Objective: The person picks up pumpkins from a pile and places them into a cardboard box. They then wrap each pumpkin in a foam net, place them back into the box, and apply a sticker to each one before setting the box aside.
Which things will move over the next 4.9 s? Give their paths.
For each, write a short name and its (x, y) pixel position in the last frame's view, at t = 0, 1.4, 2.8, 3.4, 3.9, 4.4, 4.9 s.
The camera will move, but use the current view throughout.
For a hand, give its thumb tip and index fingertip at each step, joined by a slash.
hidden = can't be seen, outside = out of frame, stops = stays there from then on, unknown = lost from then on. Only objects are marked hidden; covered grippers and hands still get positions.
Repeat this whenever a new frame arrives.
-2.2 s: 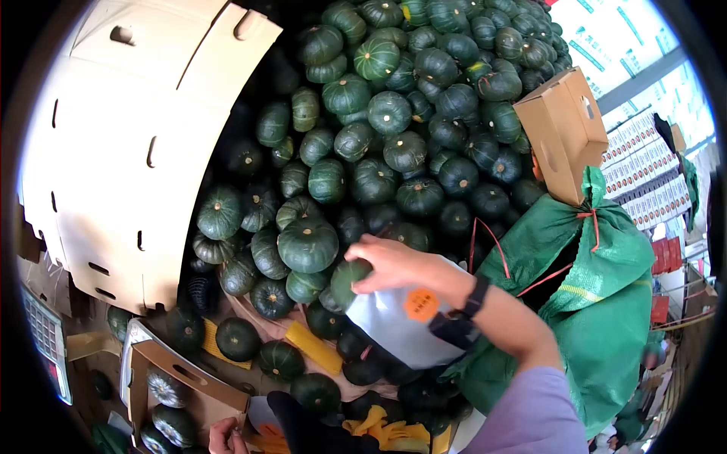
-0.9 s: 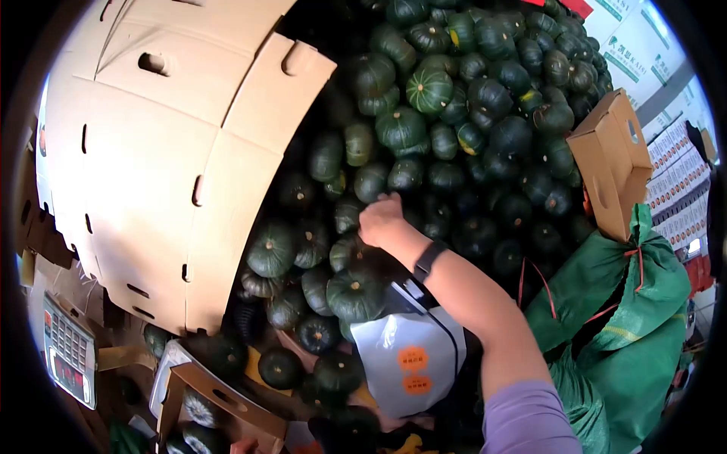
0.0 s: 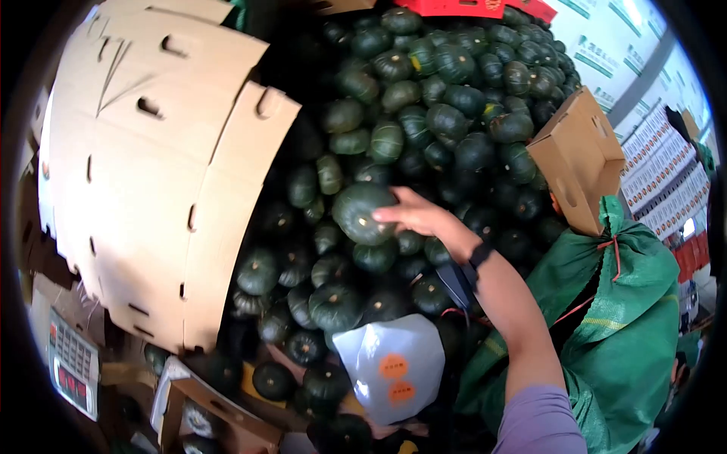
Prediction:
green woven sack of black nets: (596, 329) (596, 329) (596, 329) (596, 329) (596, 329) (596, 329) (599, 380)

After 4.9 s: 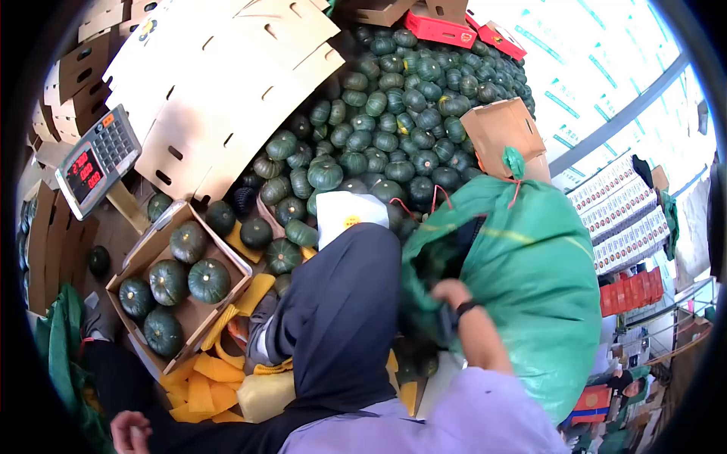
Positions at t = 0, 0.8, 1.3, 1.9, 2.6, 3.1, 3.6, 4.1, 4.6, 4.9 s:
dark green pumpkin: (162, 331) (162, 331) (162, 331) (162, 331) (162, 331) (160, 370) (195, 417) (169, 400) (144, 338) (145, 343)
black foam net: hidden hidden (219, 400) (196, 404) (175, 407) (155, 378) (183, 416) (155, 401) (141, 343) (143, 346)
black foam net: hidden hidden hidden (161, 382) (161, 382) (161, 382) (161, 382) (174, 381) (184, 381) (190, 371)
green woven sack of black nets: (517, 284) (491, 253) (430, 290) stops
left hand: (140, 426)/(136, 412) (226, 418)/(218, 403) (220, 397)/(202, 381) (191, 392)/(197, 391) (146, 416)/(171, 386) (141, 383)/(145, 381) (177, 418)/(193, 398) (180, 417)/(147, 400) (196, 396)/(185, 383) (214, 385)/(201, 374)
right hand: (428, 298)/(430, 291) (445, 274)/(445, 271) (199, 370)/(194, 360) (185, 375)/(188, 371) (172, 381)/(168, 377) (151, 349)/(152, 335) (165, 370)/(171, 367) (200, 420)/(143, 374) (160, 355)/(132, 330) (162, 363)/(144, 336)

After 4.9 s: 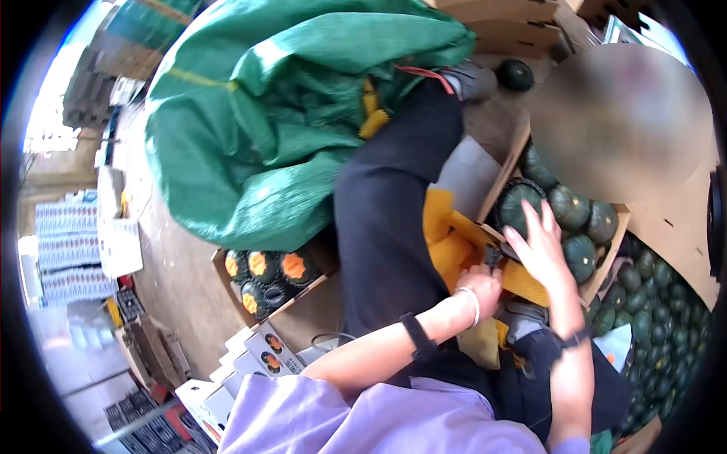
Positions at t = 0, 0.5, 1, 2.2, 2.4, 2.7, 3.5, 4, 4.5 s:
dark green pumpkin: (538, 166) (538, 166) (538, 166) (509, 332) (518, 317) (525, 295) (527, 168) (528, 160) (528, 160)
black foam net: (517, 204) (526, 220) stops
black foam net: (491, 259) (519, 335) (513, 343) (507, 330) (517, 318) (515, 288) (522, 165) (528, 162) (528, 162)
left hand: (491, 300)/(495, 277) (513, 329)/(511, 328) (536, 294)/(557, 264) (492, 302)/(520, 315) (509, 334)/(513, 277) (530, 336)/(504, 245) (494, 192)/(490, 193) (483, 197)/(483, 169) (506, 305)/(514, 297)
right hand: (509, 240)/(528, 203) (537, 341)/(539, 332) (529, 355)/(539, 331) (577, 314)/(566, 276) (531, 359)/(553, 283) (497, 337)/(539, 268) (515, 184)/(527, 145) (476, 299)/(482, 277) (521, 440)/(529, 441)

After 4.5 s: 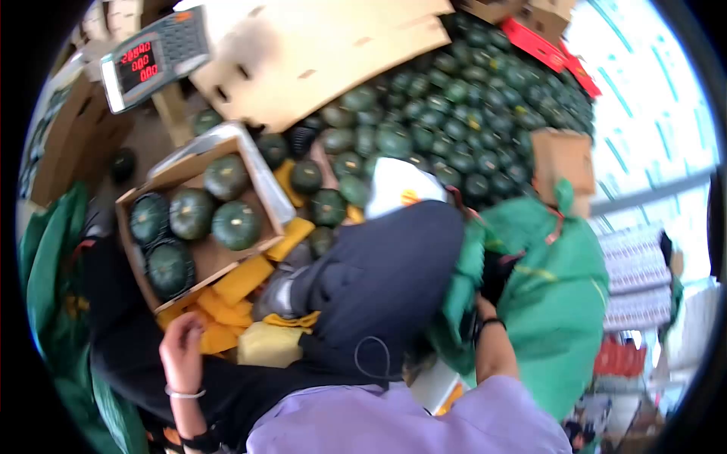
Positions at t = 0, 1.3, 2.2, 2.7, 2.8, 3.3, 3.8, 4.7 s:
mottled green pumpkin: (192, 212) (192, 212) (162, 279) (188, 333) (177, 324) (174, 312) (188, 215) (194, 217)
black foam net: hidden (201, 305) (166, 285) (193, 332) (180, 324) (167, 315) (188, 218) (195, 219)
green woven sack of black nets: (540, 295) (492, 272) (492, 272) (492, 272) (492, 272) (492, 272) (492, 272) (533, 288)
left hand: (194, 331)/(193, 319) (182, 321)/(164, 287) (133, 272)/(141, 267) (168, 347)/(176, 311) (171, 351)/(160, 312) (191, 332)/(146, 306) (189, 273)/(172, 244) (207, 339)/(193, 317)
right hand: (470, 299)/(477, 289) (222, 304)/(222, 287) (172, 259)/(180, 249) (189, 310)/(188, 270) (188, 333)/(178, 276) (197, 347)/(145, 297) (191, 242)/(173, 209) (473, 290)/(474, 288)

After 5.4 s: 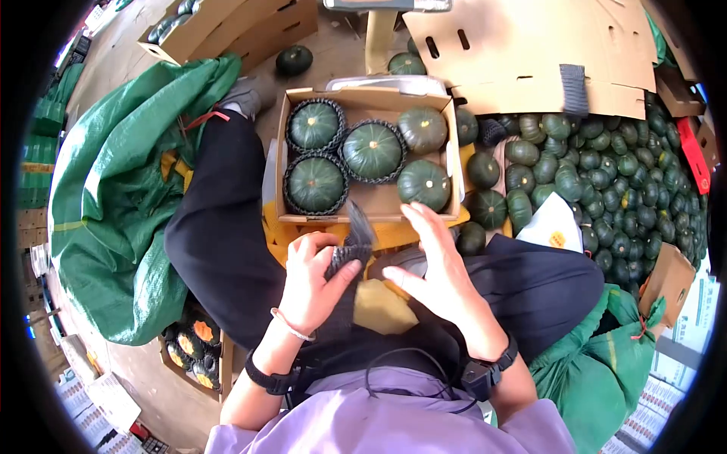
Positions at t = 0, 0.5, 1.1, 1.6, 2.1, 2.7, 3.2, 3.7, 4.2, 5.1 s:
green ribbed pumpkin: (424, 186) (424, 186) (424, 186) (421, 193) (378, 283) (376, 262) (391, 215) (421, 175) (422, 183) (422, 183)
black foam net: (344, 272) (387, 315) (380, 333) (420, 190) (377, 280) (363, 260) (382, 215) (417, 174) (423, 188) (423, 188)
black foam net: (359, 227) (396, 241) (396, 241) (396, 241) hidden hidden hidden hidden hidden (389, 304)
black foam net: (574, 89) (489, 133) stops
left hand: (355, 267)/(339, 251) (384, 279)/(387, 278) (354, 267)/(394, 228) (380, 192)/(382, 195) (342, 255)/(393, 267) (391, 302)/(333, 226) (410, 237)/(357, 176) (383, 182)/(400, 142) (378, 257)/(376, 228) (400, 283)/(401, 265)
right hand: (396, 262)/(411, 208) (414, 297)/(413, 286) (426, 345)/(408, 315) (447, 161)/(458, 157) (431, 236)/(411, 217) (367, 315)/(360, 237) (377, 252)/(382, 183) (400, 208)/(407, 160) (405, 251)/(409, 232) (417, 290)/(422, 284)

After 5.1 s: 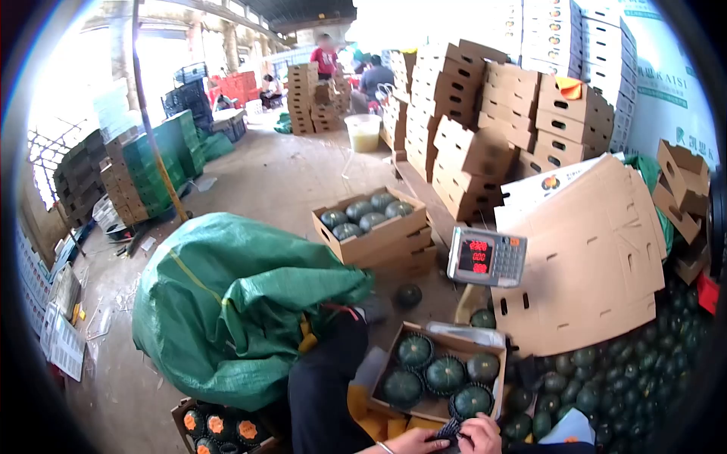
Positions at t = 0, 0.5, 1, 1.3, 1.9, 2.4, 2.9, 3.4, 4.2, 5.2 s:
olive green pumpkin: (483, 367) (483, 367) (483, 367) (485, 366) (435, 442) (436, 425) (458, 397) (475, 368) stops
black foam net: (450, 431) (452, 429) (488, 372) (482, 366) (441, 432) (435, 417) (455, 392) (473, 367) (480, 371) (480, 371)
black foam net: hidden (361, 452) (402, 397) (422, 397) (422, 397) (422, 397) (422, 397) (422, 397) (426, 404) (434, 416)
left hand: (446, 443)/(448, 437) (430, 424)/(443, 407) (479, 370)/(475, 375) (460, 372)/(460, 375) (431, 424)/(454, 443) (431, 435)/(411, 402) (446, 404)/(447, 373) (462, 341)/(459, 336) (407, 424)/(412, 411) (422, 425)/(430, 412)
right hand: (461, 433)/(465, 429) (465, 442)/(476, 435) (495, 353)/(500, 352) (498, 350)/(505, 348) (470, 414)/(463, 415) (430, 450)/(457, 406) (452, 416)/(465, 381) (465, 385)/(467, 356) (440, 429)/(456, 409) (432, 428)/(440, 418)

